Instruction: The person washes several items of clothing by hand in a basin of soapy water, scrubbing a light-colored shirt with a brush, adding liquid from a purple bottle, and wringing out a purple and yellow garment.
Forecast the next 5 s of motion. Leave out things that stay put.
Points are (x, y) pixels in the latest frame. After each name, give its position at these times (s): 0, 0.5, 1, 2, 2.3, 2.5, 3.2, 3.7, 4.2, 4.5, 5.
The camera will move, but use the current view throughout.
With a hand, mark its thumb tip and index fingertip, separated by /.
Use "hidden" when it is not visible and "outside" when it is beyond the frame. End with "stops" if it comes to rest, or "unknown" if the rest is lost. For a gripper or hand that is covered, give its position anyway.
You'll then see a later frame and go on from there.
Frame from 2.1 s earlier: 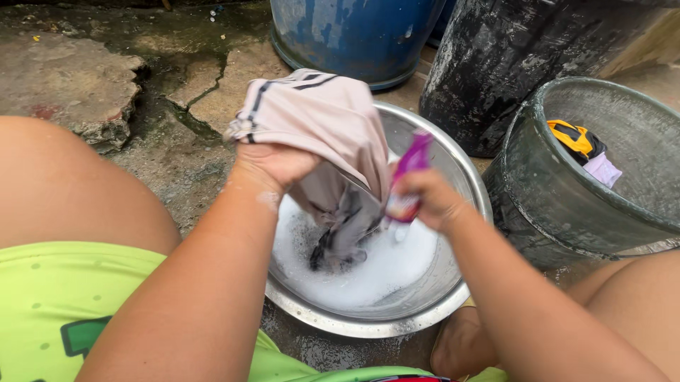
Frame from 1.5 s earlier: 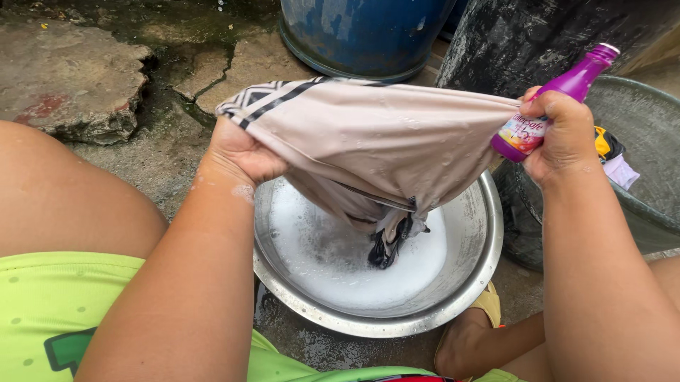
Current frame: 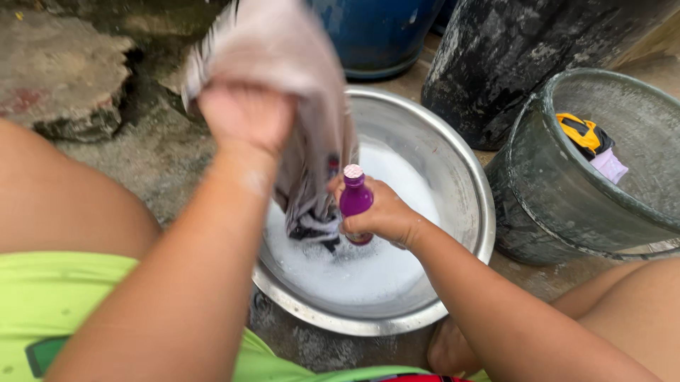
beige shirt with black patterned trim: (292, 101) (317, 126) (329, 125) (345, 175) (360, 213) (370, 211) (354, 214) (350, 184) (336, 172) stops
purple bottle: (356, 205) (388, 184) (510, 103) (451, 145) (452, 152) (449, 148) (427, 141) (415, 163) (382, 190) (385, 193) (380, 191)
left hand: (225, 45)/(279, 17) (274, 46)/(339, 54) (229, 38)/(270, 43) (358, 143)/(368, 123) (345, 176)/(341, 174) (354, 141)/(338, 128) (368, 166)/(367, 199) (317, 113)/(364, 134) (304, 110)/(347, 121) (305, 107)/(349, 117) (312, 106)/(354, 121)
right hand: (343, 228)/(340, 202) (377, 197)/(374, 174) (491, 114)/(491, 94) (431, 161)/(431, 142) (440, 163)/(437, 146) (438, 161)/(431, 142) (412, 155)/(414, 136) (399, 176)/(396, 157) (374, 210)/(374, 178) (375, 199)/(371, 193) (363, 184)/(367, 183)

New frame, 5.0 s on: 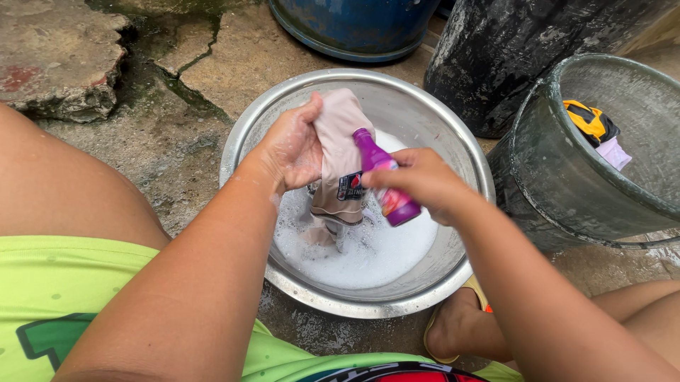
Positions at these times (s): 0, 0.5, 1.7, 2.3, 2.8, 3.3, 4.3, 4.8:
beige shirt with black patterned trim: (340, 159) (341, 159) (340, 182) (333, 159) (311, 147) (328, 169) (328, 161) (331, 180)
purple bottle: (385, 178) (392, 177) (383, 180) (393, 175) (409, 145) (398, 170) (383, 183) (396, 153)
left hand: (317, 90)/(359, 106) (310, 90)/(355, 101) (345, 107)/(373, 127) (302, 77)/(354, 109) (266, 78)/(313, 75) (328, 137)/(335, 123) (322, 148)/(340, 115) (337, 164)/(360, 136)
right hand: (369, 170)/(371, 170) (375, 177)/(376, 169) (365, 156)/(364, 173) (387, 176)/(376, 162) (404, 159)/(395, 131) (393, 182)/(380, 158) (367, 177)/(369, 170) (376, 127)/(360, 170)

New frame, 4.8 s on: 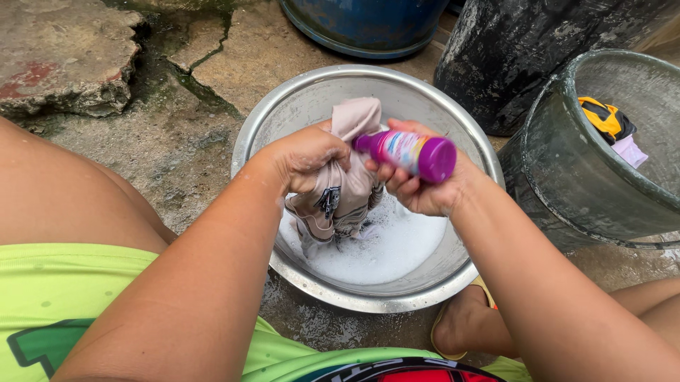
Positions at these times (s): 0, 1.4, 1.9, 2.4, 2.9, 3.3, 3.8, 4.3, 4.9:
beige shirt with black patterned trim: (340, 178) (331, 155) (338, 160) (331, 157) (314, 161) (331, 155) (343, 144) (314, 113) (262, 122)
purple bottle: (406, 152) (390, 191) (417, 161) (390, 185) (418, 159) (405, 160) (472, 139) (435, 112) (341, 105)
left hand: (346, 162)/(370, 134) (324, 145)/(339, 111) (333, 150)/(352, 113) (324, 145)/(332, 116) (301, 115)/(330, 114) (299, 89)/(342, 98) (279, 84)/(327, 95) (261, 67)/(268, 39) (219, 110)/(213, 109)
right hand: (386, 125)/(369, 168) (375, 195)/(373, 180) (401, 137)/(388, 168) (378, 188)/(378, 169) (417, 155)/(409, 146) (397, 168)/(394, 152) (466, 140)/(465, 126) (428, 116)/(429, 98) (334, 109)/(336, 98)

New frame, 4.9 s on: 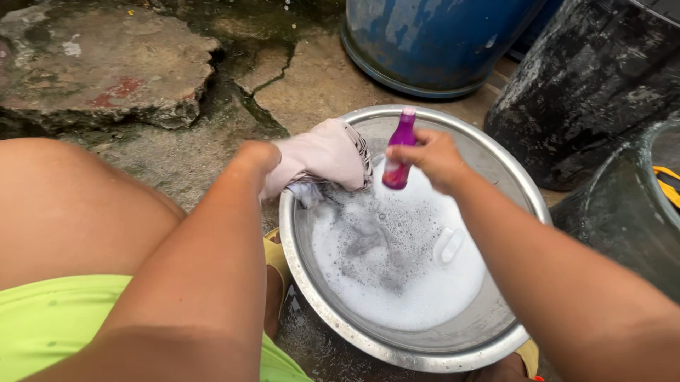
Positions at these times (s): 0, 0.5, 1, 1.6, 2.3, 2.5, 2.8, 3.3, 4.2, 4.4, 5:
beige shirt with black patterned trim: (321, 157) (339, 168) stops
purple bottle: (399, 150) (442, 206) (508, 242) (465, 243) (435, 234) (427, 237) (442, 238) (487, 243) (514, 245) (518, 251) (543, 279)
orange bottle cap: (538, 378) hidden hidden hidden hidden hidden hidden (579, 201) (611, 218) (618, 217) (663, 263)
left hand: (283, 142)/(277, 139) (454, 242)/(445, 225) (537, 287)/(528, 262) (488, 282)/(479, 263) (463, 272)/(453, 249) (455, 274)/(445, 251) (469, 275)/(461, 254) (506, 287)/(499, 266) (516, 282)/(552, 274) (519, 282)/(566, 292) (554, 313)/(585, 321)
right hand: (392, 154)/(395, 142) (449, 213)/(453, 192) (529, 351)/(534, 348) (540, 306)/(539, 304) (495, 308)/(500, 299) (489, 324)/(497, 315) (534, 322)/(536, 320) (590, 204)/(573, 187) (609, 228)/(585, 196) (630, 224)/(602, 214) outside/(671, 263)

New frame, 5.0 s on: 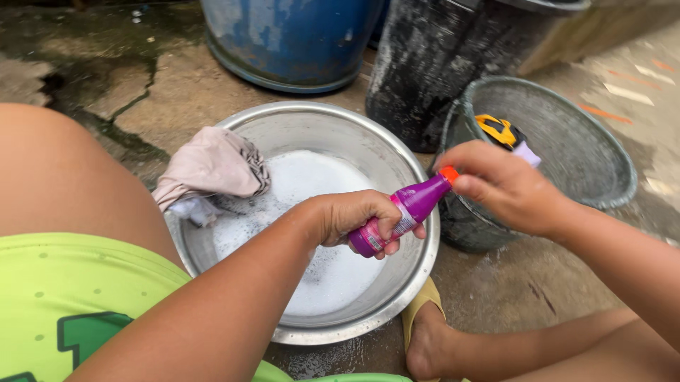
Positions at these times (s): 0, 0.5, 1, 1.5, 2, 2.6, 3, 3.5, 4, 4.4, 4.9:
purple bottle: (399, 215) (460, 232) (485, 272) (460, 257) stops
orange bottle cap: (448, 175) (481, 235) (497, 265) (479, 249) stops
gray-green plastic bucket: (537, 159) (537, 159) (537, 159) (533, 147) (540, 148) (508, 158) (424, 147) stops
purple and yellow jersey: hidden hidden hidden hidden (462, 215) (515, 137) (381, 151) (275, 223) (292, 212) (292, 242) (312, 248)
left hand: (388, 238)/(418, 237) (454, 260)/(450, 222) (480, 237)/(463, 230) (492, 159)/(445, 160) (466, 187)/(440, 175) (485, 151)/(469, 160) (367, 123)/(398, 147) (253, 250)/(230, 226) (276, 297)/(269, 247) (263, 277)/(253, 245) (287, 263)/(278, 263)
right hand: (464, 174)/(458, 174) (484, 201)/(499, 229) (491, 273)/(489, 264) (497, 227)/(499, 241) (453, 207)/(474, 218) (534, 133)/(530, 130) (385, 131)/(378, 140) (309, 249)/(313, 211) (332, 257)/(329, 234) (312, 220)/(304, 219) (313, 270)/(314, 232)

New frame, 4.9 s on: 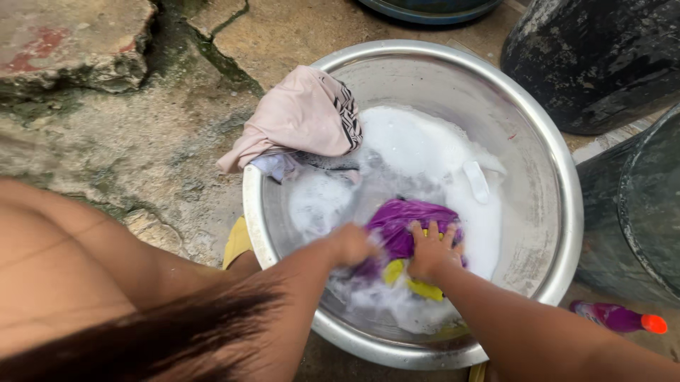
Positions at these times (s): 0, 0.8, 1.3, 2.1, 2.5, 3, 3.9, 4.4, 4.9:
purple and yellow jersey: (409, 242) (396, 191) (410, 187) (422, 161) (388, 216) (386, 224) (414, 174) (403, 193) (402, 168)
left hand: (378, 254)/(366, 247) (438, 125)/(451, 153) (388, 85)/(398, 86) (352, 48)/(383, 72) (342, 213)/(325, 219) (367, 220)/(368, 226) (465, 93)/(476, 124) (347, 259)/(347, 259) (379, 91)/(396, 94)
right hand: (403, 267)/(413, 222) (438, 153)/(446, 152) (441, 223)/(450, 189) (563, 127)/(530, 137) (420, 268)/(424, 229) (400, 285)/(404, 255) (433, 106)/(443, 113) (411, 260)/(408, 218) (464, 170)/(467, 128)

